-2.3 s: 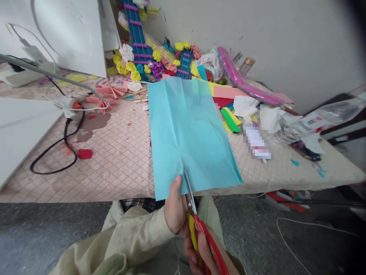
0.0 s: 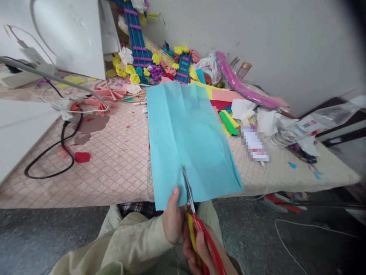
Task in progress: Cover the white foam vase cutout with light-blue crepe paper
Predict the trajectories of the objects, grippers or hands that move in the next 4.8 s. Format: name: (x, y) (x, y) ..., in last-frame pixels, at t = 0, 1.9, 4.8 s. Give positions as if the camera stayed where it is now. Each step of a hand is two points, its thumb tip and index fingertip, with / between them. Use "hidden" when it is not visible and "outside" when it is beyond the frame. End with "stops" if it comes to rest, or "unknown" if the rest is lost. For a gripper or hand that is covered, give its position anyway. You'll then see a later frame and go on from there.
red and yellow scissors: (194, 218) (191, 212) (190, 208)
left hand: (176, 184)/(189, 180) (172, 190)/(189, 188) (169, 192)/(180, 191)
right hand: (197, 231)/(185, 241) (194, 224)/(180, 231) (189, 215)/(179, 222)

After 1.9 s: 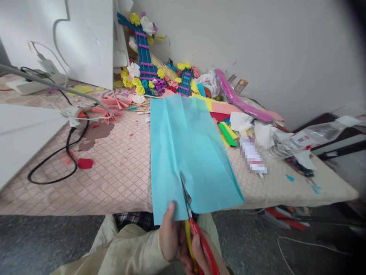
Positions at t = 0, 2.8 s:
left hand: (173, 200)/(189, 198) (170, 202)/(180, 201)
right hand: (195, 237)/(180, 245) (190, 227)/(178, 234)

